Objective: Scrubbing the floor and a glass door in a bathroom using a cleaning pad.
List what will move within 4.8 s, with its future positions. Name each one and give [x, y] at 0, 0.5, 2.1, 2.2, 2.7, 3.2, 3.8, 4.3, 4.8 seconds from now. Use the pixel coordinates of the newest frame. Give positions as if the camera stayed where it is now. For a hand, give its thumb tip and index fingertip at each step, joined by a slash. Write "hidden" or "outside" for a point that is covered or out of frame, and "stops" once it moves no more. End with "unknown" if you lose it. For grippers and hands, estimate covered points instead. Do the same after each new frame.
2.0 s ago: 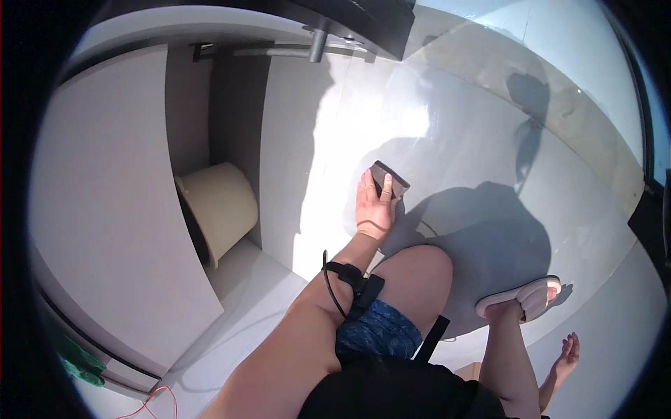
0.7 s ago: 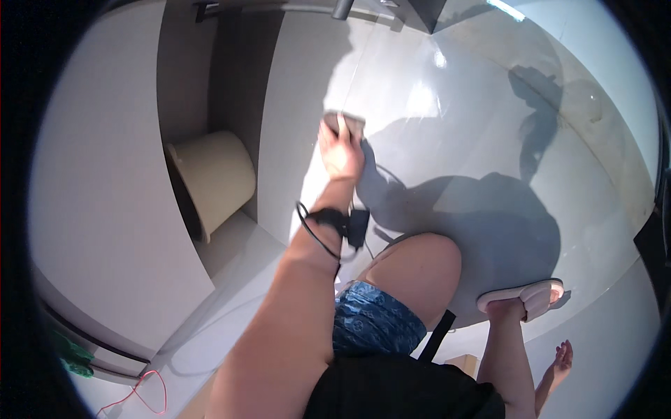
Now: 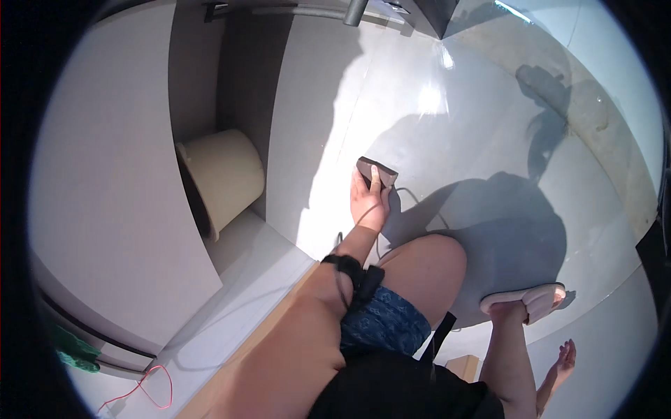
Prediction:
brown cleaning sponge pad: [377, 174] [348, 189] [433, 146] [430, 154] [428, 189] [535, 86] [473, 88] [499, 84] [542, 143]
left hand: [383, 191]/[374, 165] [362, 200]/[344, 181] [435, 158]/[434, 135] [433, 166]/[429, 144] [430, 201]/[425, 168] [537, 97]/[518, 67] [485, 92]/[457, 65] [496, 100]/[492, 81] [548, 128]/[536, 119]
right hand: [566, 347]/[568, 340] [564, 347]/[566, 341] [559, 346]/[561, 340] [558, 347]/[560, 341] [551, 349]/[553, 343] [552, 346]/[554, 340] [550, 342]/[551, 335] [549, 341]/[551, 334] [537, 352]/[536, 347]

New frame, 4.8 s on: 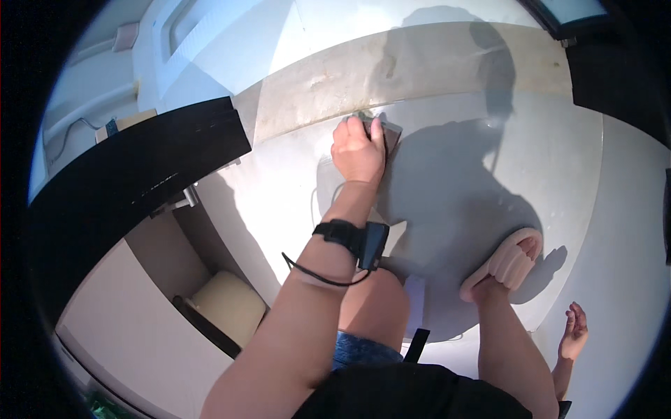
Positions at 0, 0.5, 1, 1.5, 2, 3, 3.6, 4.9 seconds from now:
brown cleaning sponge pad: [380, 136] [379, 139] [324, 141] [333, 131] [423, 125] [387, 150] [348, 121] [433, 66]
left hand: [370, 119]/[355, 125] [367, 113]/[352, 116] [322, 121]/[311, 122] [332, 112]/[323, 112] [409, 110]/[397, 110] [388, 127]/[376, 126] [341, 100]/[329, 105] [419, 53]/[408, 54]
right hand: [571, 312]/[571, 305] [570, 319]/[571, 311] [566, 322]/[571, 312] [576, 318]/[577, 308] [576, 312]/[579, 302] [527, 256]/[520, 250] [565, 321]/[569, 308] [566, 319]/[567, 313]

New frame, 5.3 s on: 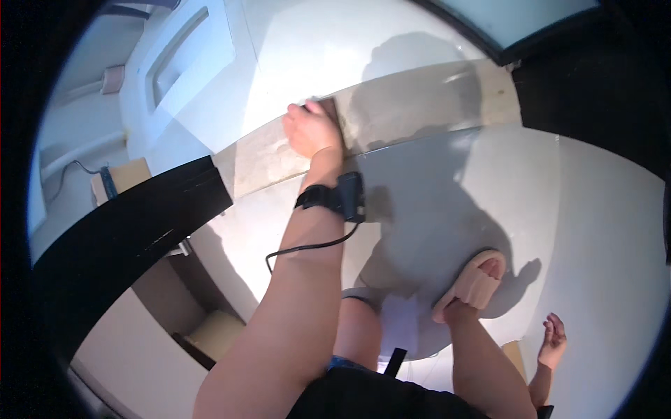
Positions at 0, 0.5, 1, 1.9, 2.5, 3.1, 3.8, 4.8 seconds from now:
brown cleaning sponge pad: [323, 113] [385, 121] [400, 121] [470, 114] [441, 128] [494, 87] [514, 109] [507, 105]
left hand: [312, 103]/[302, 112] [269, 181]/[279, 211] [270, 184]/[277, 218] [267, 185]/[274, 219] [265, 190]/[272, 224] stops
right hand: [549, 323]/[549, 315] [525, 248]/[528, 240] [397, 125]/[416, 109] [464, 121]/[489, 94] [436, 116]/[454, 115] [477, 92]/[488, 93] [513, 112]/[524, 113] [505, 109]/[516, 107]

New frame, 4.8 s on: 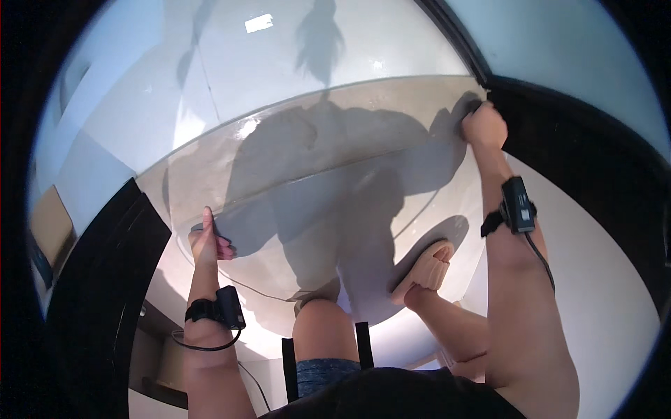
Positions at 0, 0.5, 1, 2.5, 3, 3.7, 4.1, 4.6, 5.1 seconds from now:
brown cleaning sponge pad: [475, 110] [471, 113] [479, 109] [478, 97] [484, 120] [570, 132] [482, 106] [322, 143] [269, 157]
left hand: [205, 204]/[218, 239] [207, 204]/[220, 239] [207, 203]/[221, 237] [206, 201]/[219, 236] [210, 196]/[224, 231] [204, 196]/[218, 230] [216, 193]/[229, 228] [232, 226]/[235, 249] [242, 237]/[241, 261]
right hand: [471, 113]/[479, 111] [467, 119]/[474, 113] [482, 118]/[489, 114] [481, 105]/[487, 100] [487, 125]/[493, 124] [564, 155]/[565, 125] [458, 105]/[475, 95] [316, 161]/[300, 139] [284, 168]/[257, 158]

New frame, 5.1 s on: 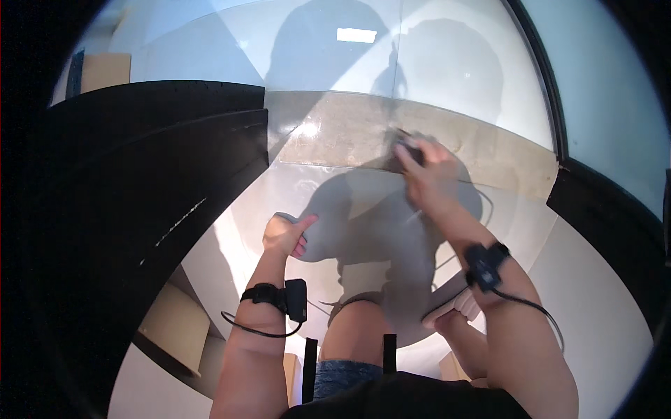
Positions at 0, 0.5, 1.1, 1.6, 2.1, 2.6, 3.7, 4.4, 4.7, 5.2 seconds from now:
brown cleaning sponge pad: [406, 150] [316, 137] [290, 159] [289, 129] [295, 174] [439, 168] [321, 142] [480, 182] [449, 169] [514, 202]
left hand: [318, 216]/[303, 240] [320, 216]/[305, 239] [314, 214]/[306, 234] [317, 215]/[306, 238] [318, 214]/[305, 237] [322, 212]/[305, 237] [310, 214]/[296, 236] [302, 210]/[289, 233] stops
right hand: [411, 165]/[397, 145] [331, 155]/[315, 132] [283, 186]/[288, 149] [289, 151]/[292, 118] [299, 183]/[294, 156] [434, 191]/[439, 159] [326, 165]/[321, 147] [475, 198]/[470, 182] [452, 188]/[455, 171] [490, 201]/[505, 194]

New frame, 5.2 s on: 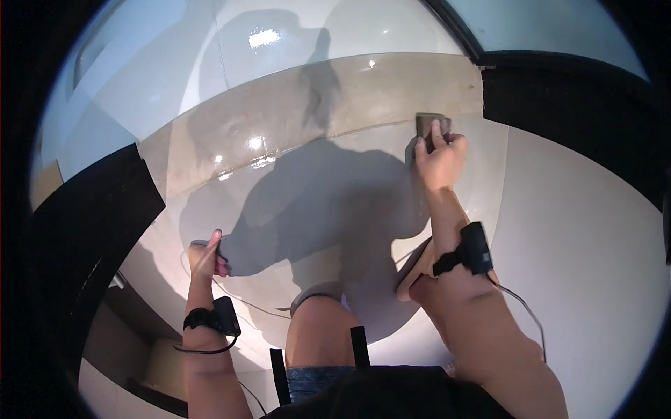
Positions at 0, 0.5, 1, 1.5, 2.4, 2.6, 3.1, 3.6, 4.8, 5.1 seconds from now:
brown cleaning sponge pad: [433, 132] [376, 142] [441, 120] [435, 127] [423, 140] [420, 137] [393, 126] [428, 116] [409, 128] [421, 125]
right hand: [402, 144]/[418, 128] [386, 138]/[404, 138] [450, 126]/[458, 99] [444, 137]/[440, 113] [431, 152]/[428, 124] [417, 150]/[415, 123] [402, 135]/[394, 119] [427, 143]/[436, 91] [409, 139]/[409, 125] [412, 134]/[419, 121]

